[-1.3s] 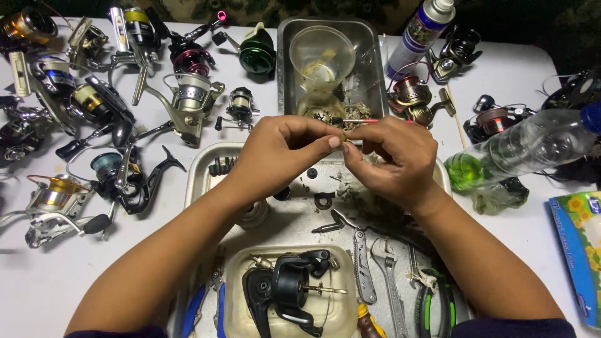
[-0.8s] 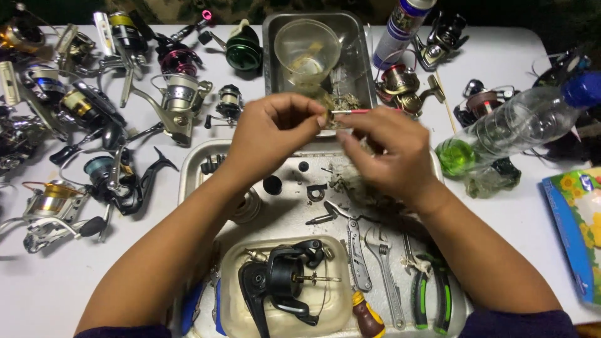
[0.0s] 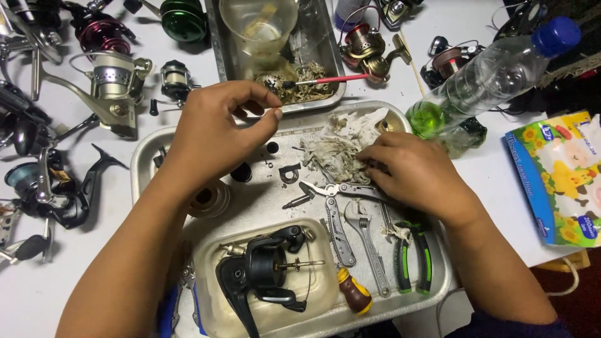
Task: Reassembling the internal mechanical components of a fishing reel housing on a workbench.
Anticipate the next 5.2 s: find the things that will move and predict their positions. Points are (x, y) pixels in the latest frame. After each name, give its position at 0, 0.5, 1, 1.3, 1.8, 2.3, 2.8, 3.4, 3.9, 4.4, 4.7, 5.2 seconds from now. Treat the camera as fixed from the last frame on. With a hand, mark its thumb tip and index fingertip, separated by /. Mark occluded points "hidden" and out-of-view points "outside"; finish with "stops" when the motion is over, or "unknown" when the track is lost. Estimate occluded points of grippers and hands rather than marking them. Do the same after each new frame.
small brass reel part: (280, 110) (284, 105) (299, 114) (298, 113) (300, 113) (298, 117) hidden hidden hidden hidden hidden hidden
crumpled dirty gray rag: (335, 158) (345, 145) (320, 146) (315, 136) (307, 124) (302, 123) (302, 111) (329, 122) (318, 130) (316, 127) (307, 129) (314, 132)
left hand: (275, 115)/(277, 108) (278, 114)/(281, 106) (293, 122)/(295, 114) (294, 121)/(294, 113) (294, 124)/(297, 115) (295, 126)/(291, 102) (288, 125)/(292, 82) (290, 121)/(304, 99) (293, 119)/(302, 99) (306, 129)/(305, 111) (295, 124)/(296, 110) (304, 128)/(305, 113)
right hand: (367, 172)/(361, 161) (374, 138)/(373, 132) (315, 118)/(309, 107) (309, 117)/(300, 100) (310, 116)/(305, 110) (303, 123)/(302, 104) (306, 126)/(309, 102) (335, 114)/(323, 132) (325, 111)/(311, 113) (319, 114)/(318, 111) (305, 120)/(306, 107) (316, 116)/(315, 105)

